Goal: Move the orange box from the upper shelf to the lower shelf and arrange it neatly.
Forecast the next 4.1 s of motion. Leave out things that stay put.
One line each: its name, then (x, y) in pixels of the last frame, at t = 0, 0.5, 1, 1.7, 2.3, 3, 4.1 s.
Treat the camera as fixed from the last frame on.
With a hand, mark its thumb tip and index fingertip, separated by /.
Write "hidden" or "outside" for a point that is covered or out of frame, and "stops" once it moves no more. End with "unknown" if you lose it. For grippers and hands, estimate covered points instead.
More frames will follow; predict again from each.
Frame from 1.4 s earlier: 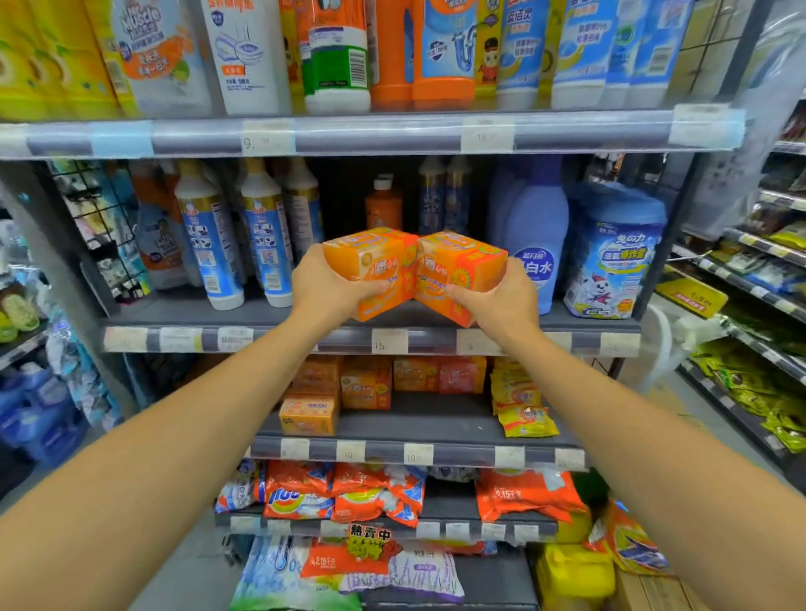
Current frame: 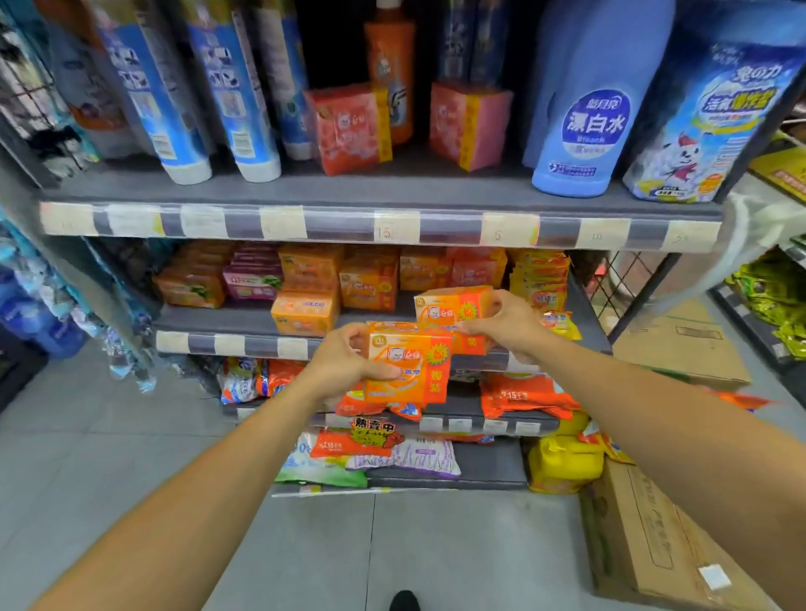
orange soap box: (408, 365) (390, 332) (395, 326) (425, 315) (425, 313) (423, 310) (422, 322)
orange soap box: (453, 317) (427, 292) (424, 283) stops
left hand: (403, 375)/(384, 335) (379, 339)/(369, 310) (385, 331)/(376, 300) (413, 318)/(407, 302) (404, 323)/(399, 299) (411, 317)/(408, 309) (419, 205)/(406, 175)
right hand: (453, 323)/(479, 299) (431, 305)/(449, 283) (432, 292)/(448, 281) (441, 329)/(446, 305) (443, 324)/(442, 308) (438, 332)/(440, 318) (496, 216)/(508, 187)

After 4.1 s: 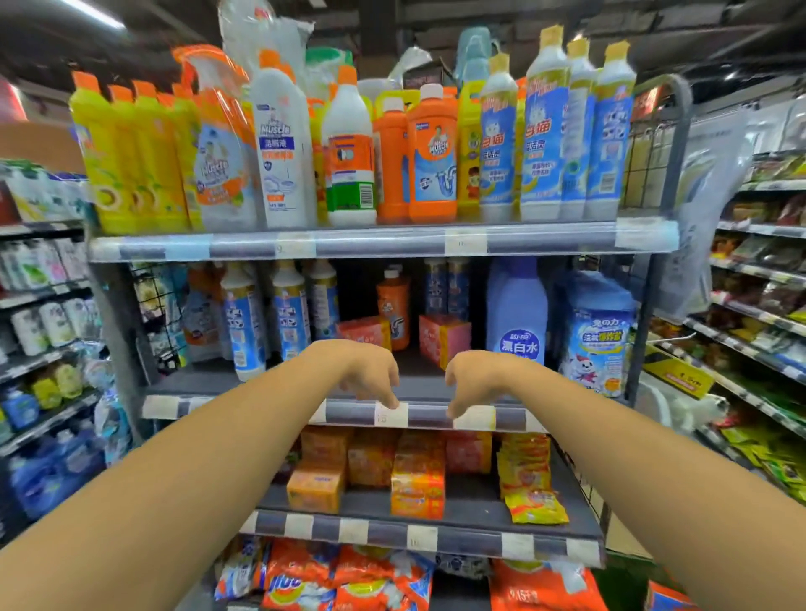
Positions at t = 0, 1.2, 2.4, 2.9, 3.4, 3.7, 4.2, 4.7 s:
pink soap box with yellow stripe: (365, 333) (370, 349) (394, 354) (423, 498) (430, 547) (432, 510) (442, 491) (460, 482)
pink soap box with yellow stripe: (445, 339) (444, 340) (489, 367) (558, 521) (507, 523) (480, 487) (482, 470) (479, 465)
left hand: (398, 403)/(393, 380) (358, 348)/(361, 326) (398, 367)/(390, 330) (426, 523)/(422, 461) (426, 564)/(422, 511) (429, 519)/(422, 476) (438, 500)/(436, 460) (455, 494)/(452, 455)
right hand: (445, 410)/(457, 389) (432, 336)/(448, 336) (491, 367)/(502, 362) (573, 524)/(562, 507) (519, 530)/(521, 510) (483, 489)/(502, 471) (476, 486)/(493, 491) (493, 472)/(497, 460)

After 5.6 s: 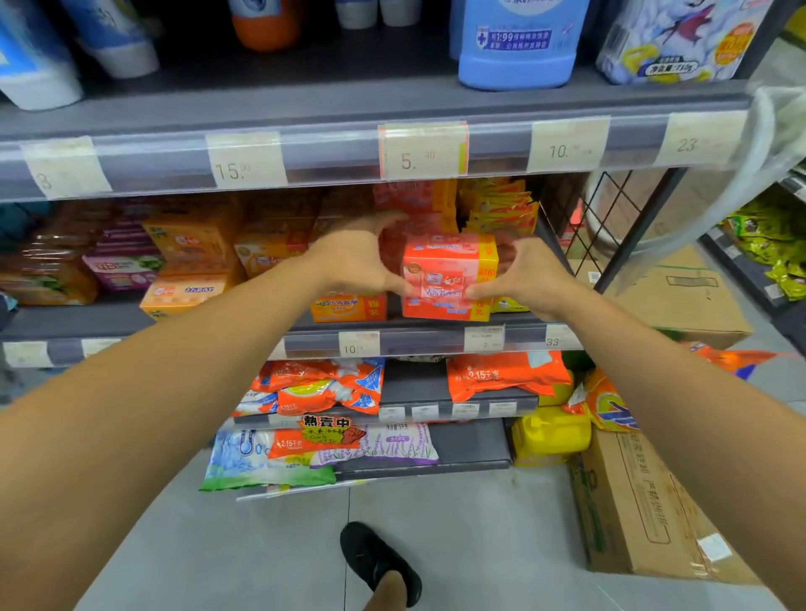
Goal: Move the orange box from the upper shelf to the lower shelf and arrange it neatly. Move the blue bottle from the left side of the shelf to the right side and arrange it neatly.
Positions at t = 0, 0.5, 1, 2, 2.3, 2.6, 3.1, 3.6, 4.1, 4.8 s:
pink soap box with yellow stripe: (448, 276) (427, 281) (427, 282) (421, 293) stops
blue-label white bottle with yellow cap: (25, 50) (25, 50) (25, 50) (25, 50) (25, 50) (25, 50) (25, 50) (25, 50) outside outside
left hand: (418, 289)/(407, 216) (371, 293)/(368, 237) (381, 295)/(369, 238) (416, 401)/(401, 344) (343, 399)/(317, 287) unknown
right hand: (461, 300)/(472, 257) (435, 300)/(453, 259) (434, 308)/(463, 268) (454, 376)/(482, 349) (465, 364)/(557, 330) unknown

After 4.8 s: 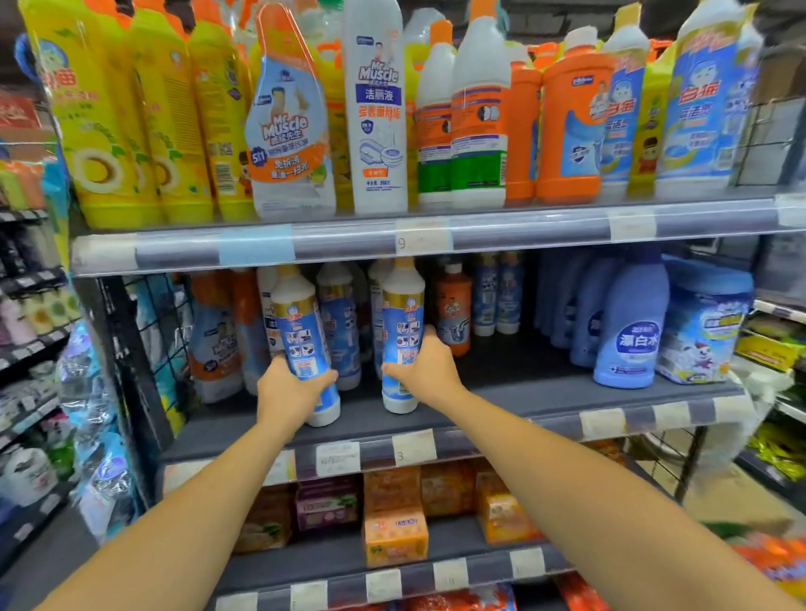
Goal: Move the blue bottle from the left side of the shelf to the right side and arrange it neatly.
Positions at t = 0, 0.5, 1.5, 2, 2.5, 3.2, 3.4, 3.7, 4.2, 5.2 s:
blue-label white bottle with yellow cap: (305, 345) (428, 336) (498, 308) (497, 305) (494, 300) (496, 294) (496, 292) (497, 294) stops
blue-label white bottle with yellow cap: (402, 335) (520, 320) (526, 293) stops
left hand: (336, 373)/(304, 358) (451, 367)/(421, 345) (519, 332)/(494, 315) (515, 331)/(490, 315) (510, 338)/(480, 315) (510, 333)/(485, 323) (509, 330)/(483, 321) (511, 337)/(486, 331) (503, 392)/(492, 376) (366, 352)/(336, 333)
right hand: (383, 367)/(409, 337) (501, 346)/(524, 321) (520, 314)/(533, 298) (514, 314)/(522, 302) (534, 362)/(535, 347) (559, 416)/(562, 401) (559, 417)/(560, 402) (558, 417)/(559, 403) (514, 390)/(508, 376) (371, 342)/(386, 317)

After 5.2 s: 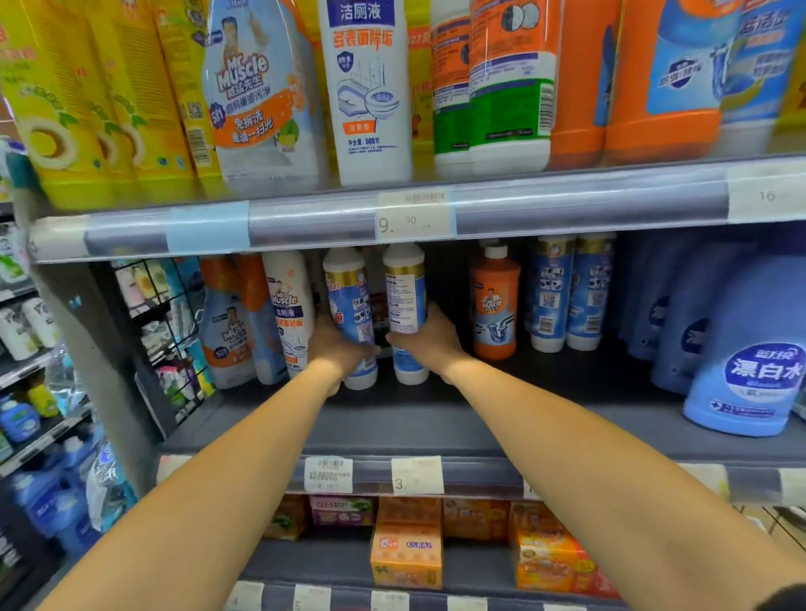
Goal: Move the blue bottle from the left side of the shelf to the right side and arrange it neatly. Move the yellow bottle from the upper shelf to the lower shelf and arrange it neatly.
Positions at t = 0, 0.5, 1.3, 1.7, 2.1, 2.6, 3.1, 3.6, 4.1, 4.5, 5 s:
blue-label white bottle with yellow cap: (351, 317) (381, 314) (523, 309) (539, 307) (571, 302) (564, 300) (585, 312) stops
blue-label white bottle with yellow cap: (407, 312) (525, 312) (608, 297) (618, 291) (635, 303) stops
left hand: (380, 349)/(350, 323) (410, 348)/(390, 323) (550, 344)/(522, 310) (567, 341)/(537, 307) (594, 342)/(564, 309) (587, 339)/(557, 312) (593, 376)/(569, 346) (637, 464)/(599, 412) outside outside outside
right hand: (386, 338)/(408, 308) (495, 332)/(520, 305) (578, 317)/(604, 297) (586, 350)/(593, 337) (648, 445)/(647, 441) (639, 453)/(647, 441) (637, 449)/(640, 431) (677, 456)/(657, 400) outside outside outside

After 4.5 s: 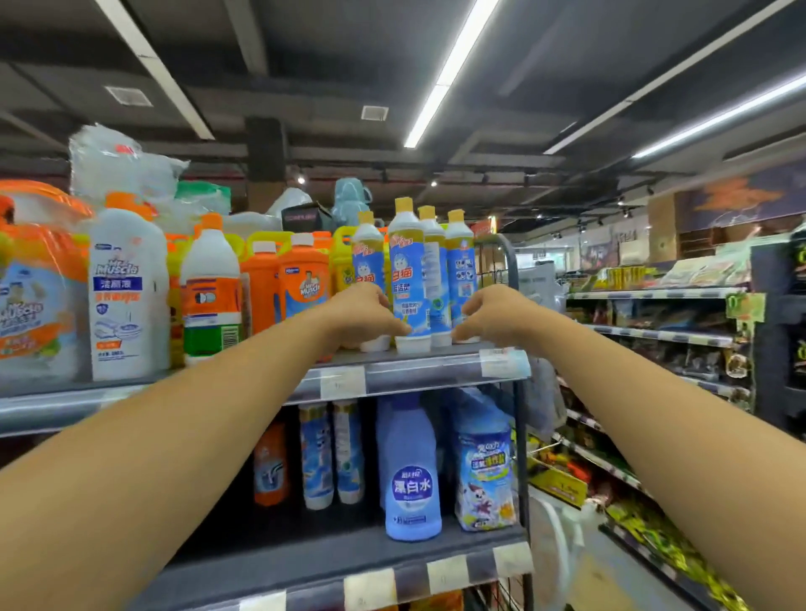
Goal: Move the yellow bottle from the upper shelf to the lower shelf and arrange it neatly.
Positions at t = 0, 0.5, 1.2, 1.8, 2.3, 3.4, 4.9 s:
blue-label white bottle with yellow cap: (408, 277) (408, 277) (397, 270) (368, 245) (247, 372) (255, 513) (310, 453)
blue-label white bottle with yellow cap: (435, 277) (435, 277) (430, 277) (441, 231) (407, 348) (338, 509) (353, 446)
left hand: (408, 327)/(394, 320) (437, 296)/(396, 277) (425, 290)/(395, 273) (398, 278)/(367, 255) (283, 436)/(251, 379) (277, 535)/(257, 505) (327, 483)/(306, 451)
right hand: (454, 335)/(474, 320) (438, 291)/(451, 284) (413, 290)/(433, 285) (414, 253)/(432, 247) (372, 385)/(396, 360) (315, 524)/(339, 503) (336, 498)/(356, 474)

